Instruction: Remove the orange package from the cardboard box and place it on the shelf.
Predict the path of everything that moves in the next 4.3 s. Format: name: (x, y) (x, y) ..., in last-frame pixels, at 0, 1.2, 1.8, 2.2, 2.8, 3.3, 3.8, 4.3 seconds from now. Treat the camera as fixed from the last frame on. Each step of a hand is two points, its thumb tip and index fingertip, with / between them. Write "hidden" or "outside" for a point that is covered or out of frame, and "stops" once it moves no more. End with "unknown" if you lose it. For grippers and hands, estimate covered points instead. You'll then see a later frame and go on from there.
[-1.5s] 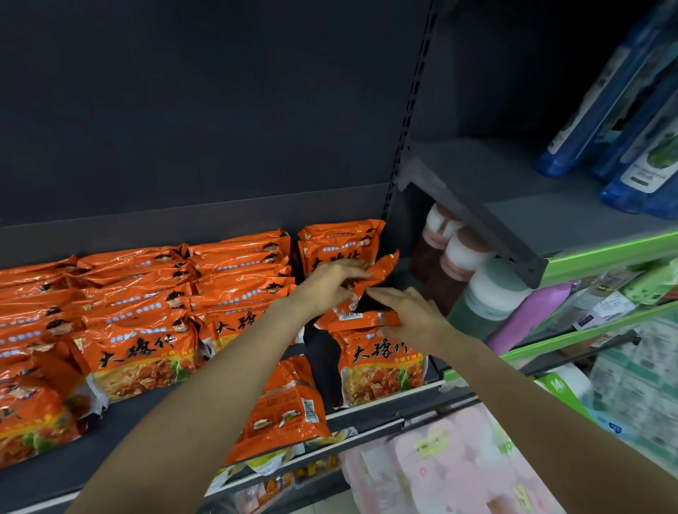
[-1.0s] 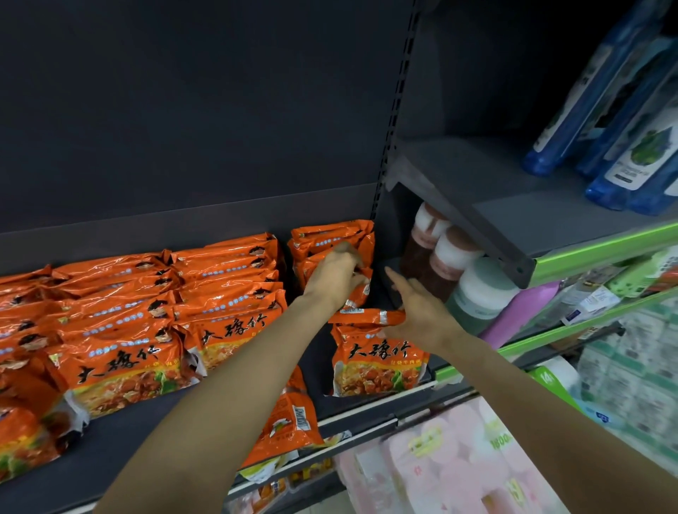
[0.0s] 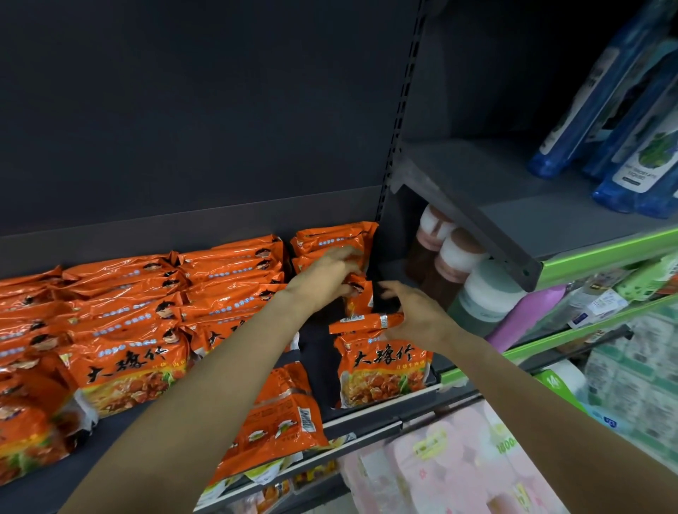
orange snack package: (357, 294) (338, 255) (341, 236) stops
orange snack package: (363, 323) (348, 285) (343, 267) (353, 262) (353, 268) (351, 283) (351, 283) (354, 270)
orange snack package: (382, 368) (365, 322) (354, 308) (358, 308) (365, 322) (371, 343) (369, 346) (364, 304)
left hand: (355, 288)/(364, 268) (310, 268)/(335, 246) (325, 259)/(327, 256) (351, 249)/(343, 233) (337, 260)/(357, 238) (324, 290)/(342, 250) (311, 301)/(341, 251) (339, 270)/(343, 251)
right hand: (376, 338)/(378, 277) (368, 292)/(360, 271) (358, 289)/(357, 252) (364, 288)/(364, 244) (371, 292)/(374, 263) (369, 332)/(369, 292) (372, 339)/(369, 305) (382, 293)/(389, 281)

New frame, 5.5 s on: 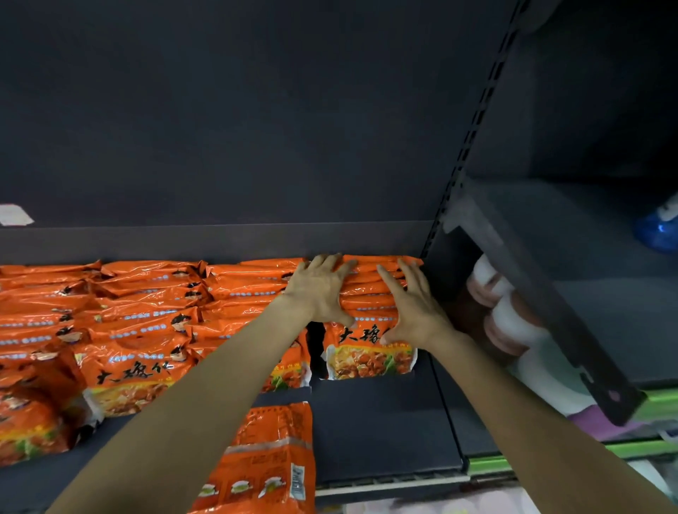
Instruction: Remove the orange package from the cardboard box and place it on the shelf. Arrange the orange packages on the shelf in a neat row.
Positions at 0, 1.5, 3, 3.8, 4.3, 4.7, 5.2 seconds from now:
orange snack package: (368, 300) (363, 318) (363, 318) (363, 318) (363, 318) hidden hidden
orange snack package: (260, 461) (260, 461) (261, 381) (251, 390) stops
left hand: (356, 323)/(355, 254) (278, 365)/(287, 347) (230, 388)/(231, 328) (211, 378)/(223, 334) outside outside outside
right hand: (378, 341)/(384, 259) (324, 387)/(317, 361) (286, 386)/(279, 329) (263, 381)/(259, 335) outside outside outside

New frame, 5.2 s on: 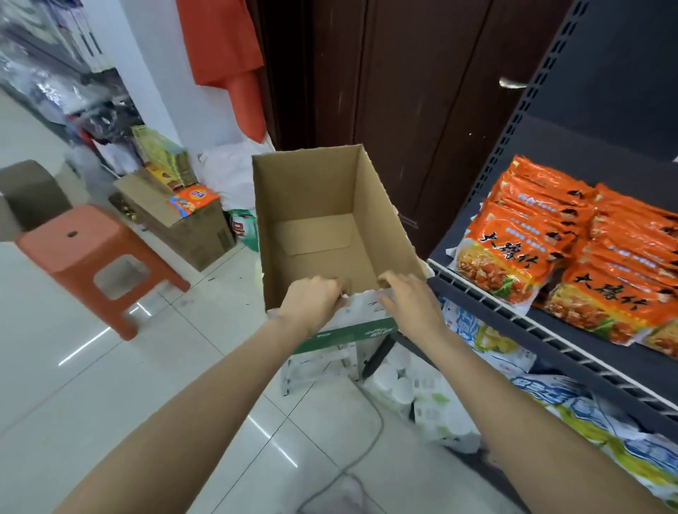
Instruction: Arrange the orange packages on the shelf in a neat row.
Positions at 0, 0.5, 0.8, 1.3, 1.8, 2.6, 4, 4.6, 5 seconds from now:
green and white cardboard box: (331, 246) (286, 255) (264, 301) (310, 494) outside outside hidden hidden hidden
left hand: (344, 293)/(340, 291) (288, 276)/(293, 275) (241, 311)/(252, 312) outside outside unknown
right hand: (379, 292)/(379, 279) (326, 284)/(329, 284) (288, 337)/(296, 338) outside outside unknown

